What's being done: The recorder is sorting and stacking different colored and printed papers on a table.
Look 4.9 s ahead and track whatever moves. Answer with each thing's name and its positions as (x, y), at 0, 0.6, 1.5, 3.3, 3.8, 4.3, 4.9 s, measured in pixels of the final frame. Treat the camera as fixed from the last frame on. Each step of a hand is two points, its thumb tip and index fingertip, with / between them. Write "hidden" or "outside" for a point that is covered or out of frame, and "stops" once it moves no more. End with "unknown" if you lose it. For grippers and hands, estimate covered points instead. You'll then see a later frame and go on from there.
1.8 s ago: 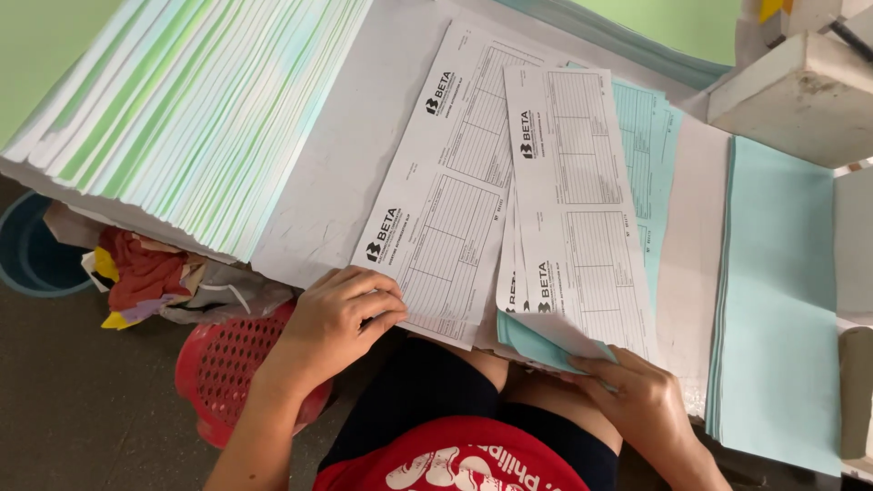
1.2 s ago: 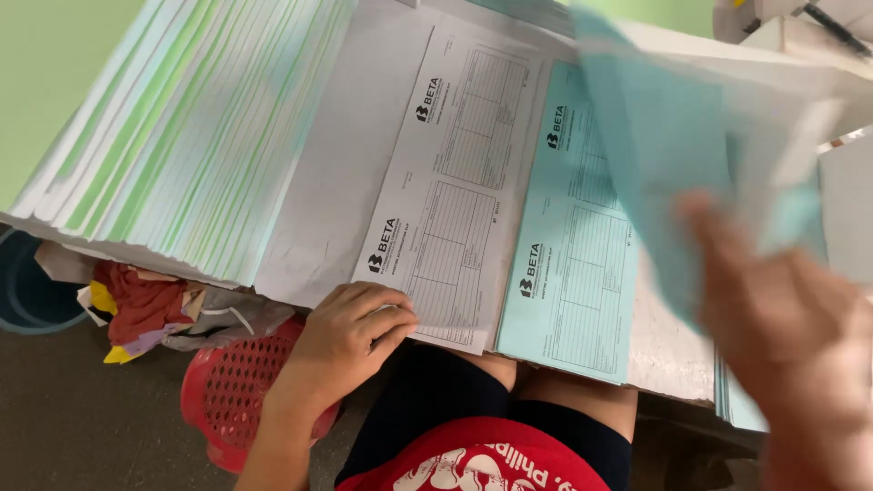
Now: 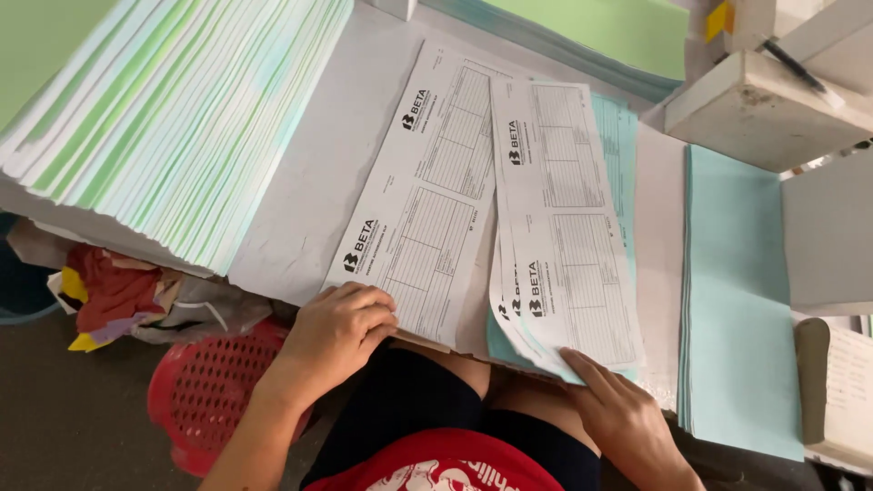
bundle of white and blue forms: (562, 225) (606, 218) (520, 235) (539, 231) (561, 227) (574, 230) (563, 227)
left hand: (388, 331)/(388, 323) (392, 334)/(385, 327) (390, 355)/(397, 303) outside outside outside outside
right hand: (574, 392)/(580, 390) (683, 300)/(696, 269) (578, 354)/(569, 326) (563, 382)/(570, 371) (553, 365)/(567, 365) (558, 367)/(569, 364) (551, 370)/(562, 367)

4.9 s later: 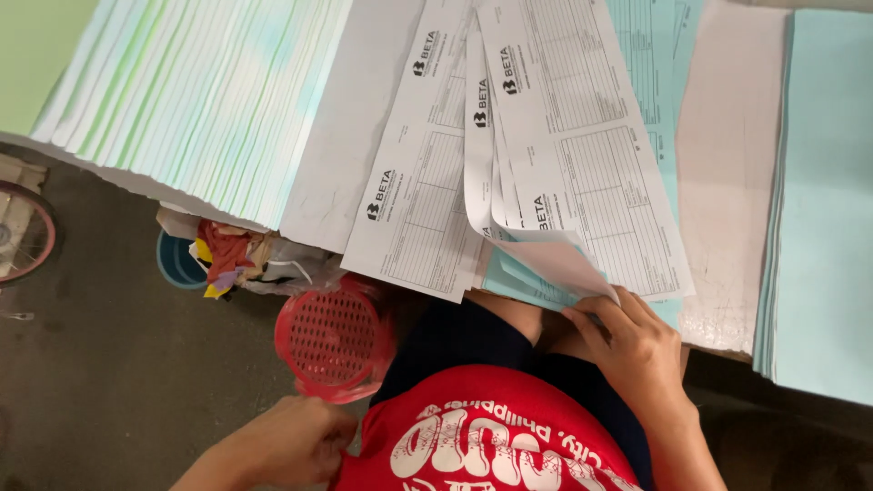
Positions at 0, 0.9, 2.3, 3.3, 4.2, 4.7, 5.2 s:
bundle of white and blue forms: (573, 150) (577, 159) (651, 123) (603, 124) (734, 49) (468, 136) (537, 175)
left hand: (326, 444)/(328, 443) (389, 472)/(407, 448) (437, 372)/(447, 359) (503, 261)/(509, 244) (405, 291)/(403, 279) (411, 281)/(406, 262) (438, 270)/(428, 225)
right hand: (568, 313)/(583, 310) (572, 313)/(586, 311) (730, 187)/(757, 116) (695, 204)/(676, 179) (819, 56)/outside (438, 280)/(451, 260) (575, 342)/(582, 328)

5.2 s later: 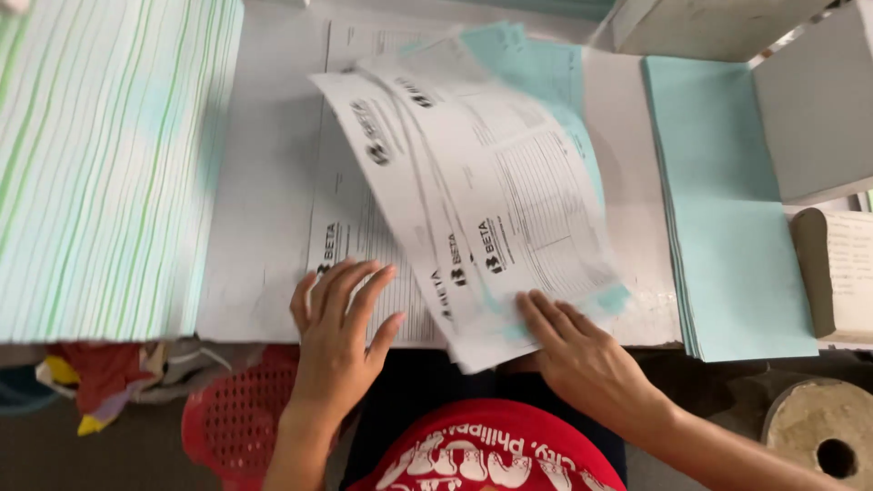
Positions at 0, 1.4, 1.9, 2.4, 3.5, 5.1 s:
bundle of white and blue forms: (480, 205) (607, 76) (538, 185) (524, 209) (701, 23) (830, 1)
left hand: (403, 317)/(388, 272) (328, 103)/(307, 70) (343, 215)/(215, 137) (344, 227)/(277, 147) outside outside

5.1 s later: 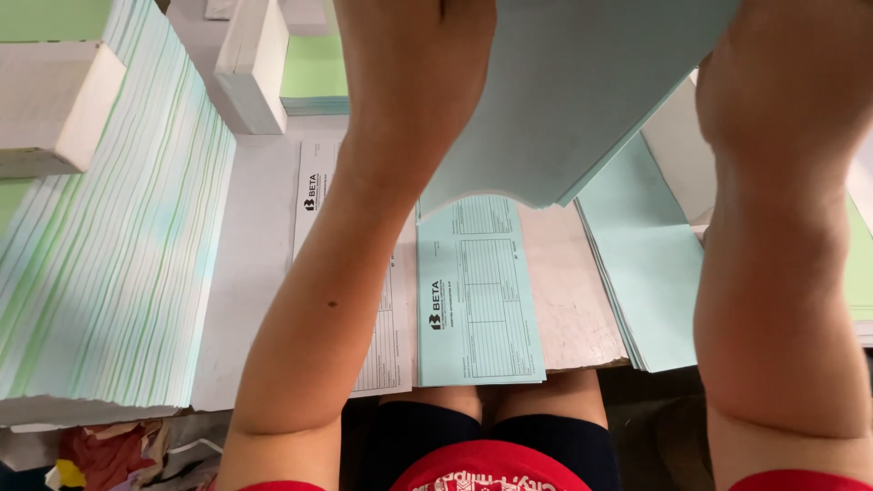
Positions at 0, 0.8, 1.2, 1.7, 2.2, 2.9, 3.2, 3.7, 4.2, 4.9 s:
bundle of white and blue forms: (559, 82) (576, 11) (588, 77) (666, 255) (656, 229) (600, 226) stops
bundle of white and blue forms: hidden hidden hidden hidden hidden (365, 245) (353, 240) (348, 233) (466, 232) (478, 217)
left hand: outside/(437, 15) (465, 120)/(448, 97) (474, 177)/(452, 150) (607, 259)/(591, 237) (621, 245)/(604, 227) (636, 452)/(661, 444) unknown
right hand: (681, 16)/outside (559, 141)/(561, 132) (551, 188)/(555, 173) (701, 258)/(739, 227) (695, 329)/(694, 313) (424, 317)/(421, 282) (368, 372)/(351, 353) (388, 305)/(391, 289) (500, 375)/(506, 341) (556, 242)/(555, 208)

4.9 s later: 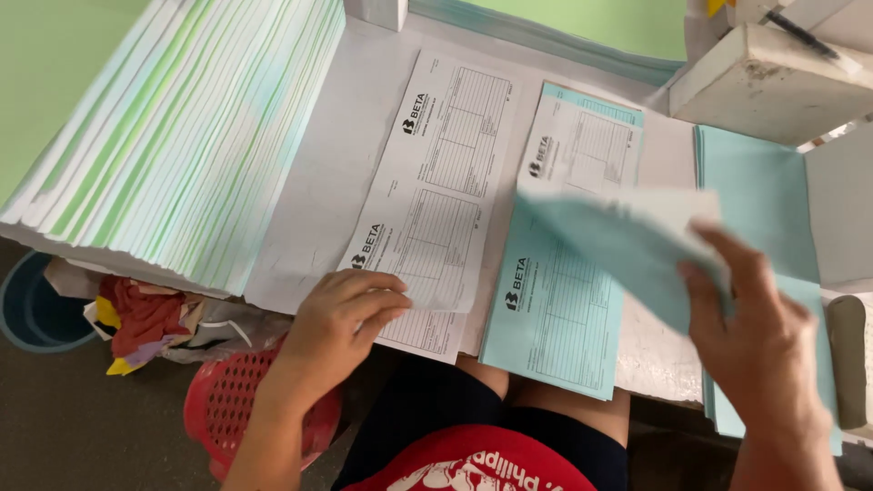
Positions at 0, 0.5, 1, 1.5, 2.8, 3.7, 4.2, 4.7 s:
bundle of white and blue forms: (607, 211) (474, 190) (541, 204) (585, 228) (532, 226) (598, 226) (596, 206) (627, 163)
left hand: (397, 312)/(399, 302) (399, 328)/(393, 314) (401, 340)/(405, 317) (393, 342)/(393, 341) (396, 339)/(402, 327) (390, 328)/(390, 318) (388, 330)/(388, 321) (386, 318)/(383, 310)
right hand: (691, 269)/(708, 230) (419, 334)/(414, 318) (553, 377)/(561, 347) (577, 385)/(578, 370) (570, 385)/(561, 362) (591, 363)/(610, 356) (611, 309)/(633, 299) (692, 227)/(684, 173)

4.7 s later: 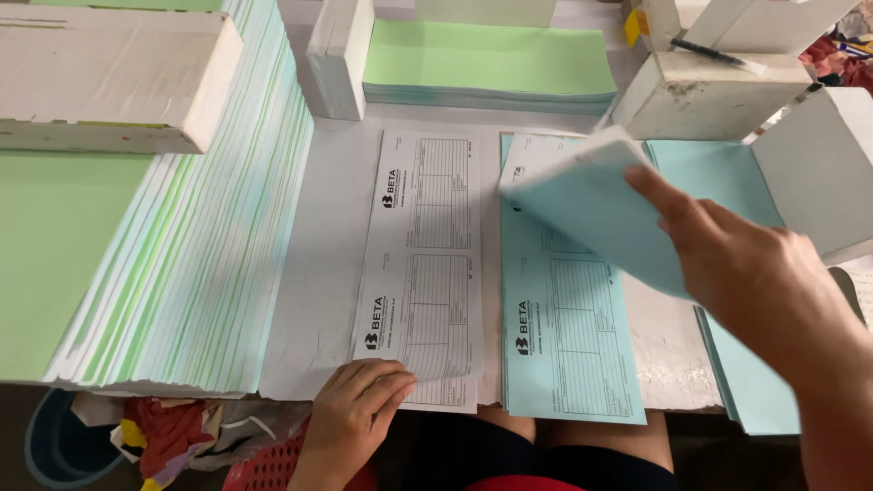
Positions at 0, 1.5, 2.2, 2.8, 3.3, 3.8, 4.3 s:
bundle of white and blue forms: (600, 205) (588, 272) (427, 270) (558, 264) (586, 270) (602, 247) (470, 242)
left hand: (408, 387)/(404, 379) (418, 396)/(396, 387) (429, 389)/(415, 372) (413, 388)/(411, 381) (420, 394)/(420, 385) (420, 387)/(416, 379) (425, 392)/(428, 380)
right hand: (673, 252)/(652, 205) (599, 398)/(610, 390) (469, 370)/(456, 361) (609, 418)/(614, 413) (627, 376)/(632, 362) (658, 302)/(670, 265) (473, 375)/(465, 357)

